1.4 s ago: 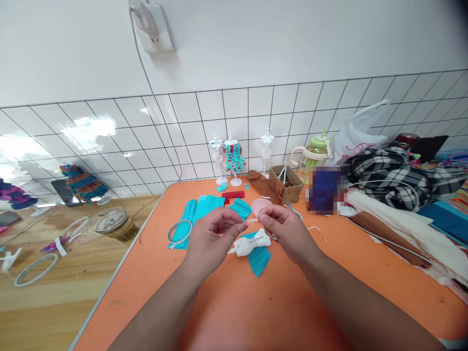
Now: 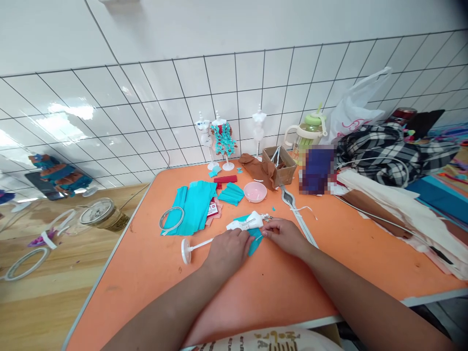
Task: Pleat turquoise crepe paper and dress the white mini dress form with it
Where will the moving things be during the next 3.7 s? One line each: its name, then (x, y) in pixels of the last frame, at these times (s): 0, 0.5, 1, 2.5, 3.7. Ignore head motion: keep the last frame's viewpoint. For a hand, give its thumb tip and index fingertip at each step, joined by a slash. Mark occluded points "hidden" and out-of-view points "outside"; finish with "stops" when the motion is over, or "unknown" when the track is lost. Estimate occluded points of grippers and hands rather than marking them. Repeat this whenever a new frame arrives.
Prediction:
white mini dress form: (239, 225) (239, 225) (239, 225) (238, 217) (195, 185)
turquoise crepe paper piece: (254, 239) (253, 233) (252, 232) (250, 224) hidden
left hand: (253, 239)/(245, 243) (258, 248)/(255, 245) (255, 245)/(256, 244) (250, 231)/(248, 216) (173, 189)/(201, 202)
right hand: (263, 232)/(262, 237) (263, 234)/(264, 240) (265, 235)/(265, 237) (260, 221)/(257, 221) unknown

